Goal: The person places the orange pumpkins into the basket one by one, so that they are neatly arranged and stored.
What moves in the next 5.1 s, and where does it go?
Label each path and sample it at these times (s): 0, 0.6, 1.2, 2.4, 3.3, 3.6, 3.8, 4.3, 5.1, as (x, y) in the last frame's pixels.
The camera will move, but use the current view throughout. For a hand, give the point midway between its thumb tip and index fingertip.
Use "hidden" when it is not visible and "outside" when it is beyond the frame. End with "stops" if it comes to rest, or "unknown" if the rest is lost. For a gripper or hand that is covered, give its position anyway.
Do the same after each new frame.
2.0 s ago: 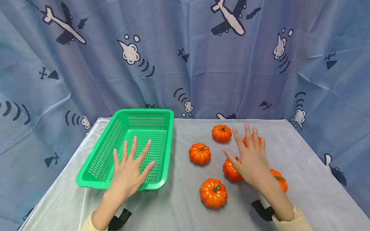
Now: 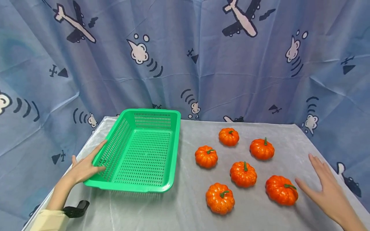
small orange pumpkin: (282, 191) (282, 191) (282, 191) (279, 191) (285, 152) (270, 141) (260, 135) (245, 125) (209, 111)
right hand: (308, 165) (316, 172) (300, 173) (278, 184) (284, 147) (271, 137) (261, 131) (245, 121) (211, 108)

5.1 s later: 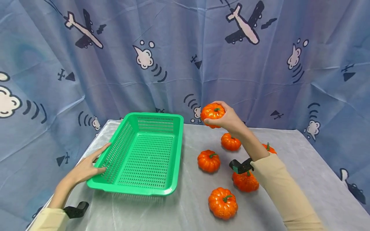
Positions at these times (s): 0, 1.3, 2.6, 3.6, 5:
small orange pumpkin: (213, 115) (166, 111) (144, 121) (141, 128) (141, 135)
right hand: (214, 112) (167, 109) (147, 119) (147, 126) (147, 133)

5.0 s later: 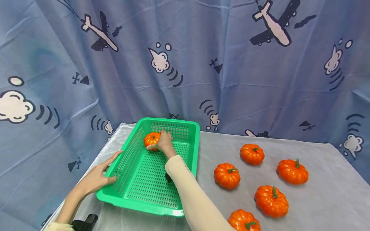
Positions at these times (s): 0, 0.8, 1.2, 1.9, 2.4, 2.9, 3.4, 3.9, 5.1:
small orange pumpkin: (272, 201) (272, 201) (272, 201) (272, 201) (272, 201) (272, 201) (272, 201) (272, 201) (276, 169)
right hand: (160, 140) (161, 134) (175, 121) (279, 178) (312, 209) (303, 218) (291, 206) (277, 200) (276, 164)

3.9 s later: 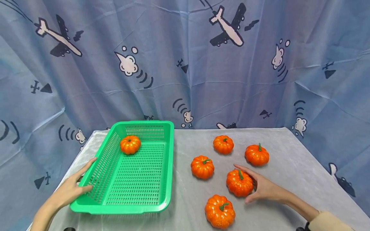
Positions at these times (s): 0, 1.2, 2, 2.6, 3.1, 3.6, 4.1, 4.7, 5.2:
small orange pumpkin: (240, 183) (240, 153) (215, 139) (189, 128) (174, 122) (156, 117) (131, 116) (120, 125) (117, 136)
right hand: (245, 181) (240, 149) (215, 135) (189, 126) (174, 120) (157, 115) (132, 114) (122, 122) (119, 136)

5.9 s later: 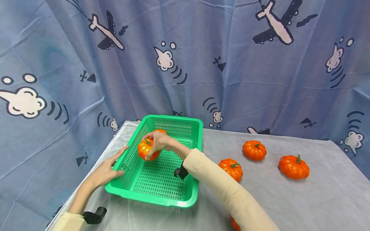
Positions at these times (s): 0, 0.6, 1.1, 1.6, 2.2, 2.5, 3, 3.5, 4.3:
small orange pumpkin: (149, 150) (147, 161) (148, 160) (149, 157) stops
right hand: (150, 150) (150, 163) (150, 161) (154, 155) (152, 153) (150, 144) (180, 133) (253, 157) (254, 173)

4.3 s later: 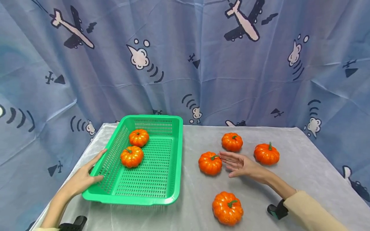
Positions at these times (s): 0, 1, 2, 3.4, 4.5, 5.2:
small orange pumpkin: (210, 164) (207, 164) (233, 159) (226, 159) (205, 155) (188, 152)
right hand: (231, 163) (210, 161) (235, 157) (228, 156) (205, 152) (189, 150)

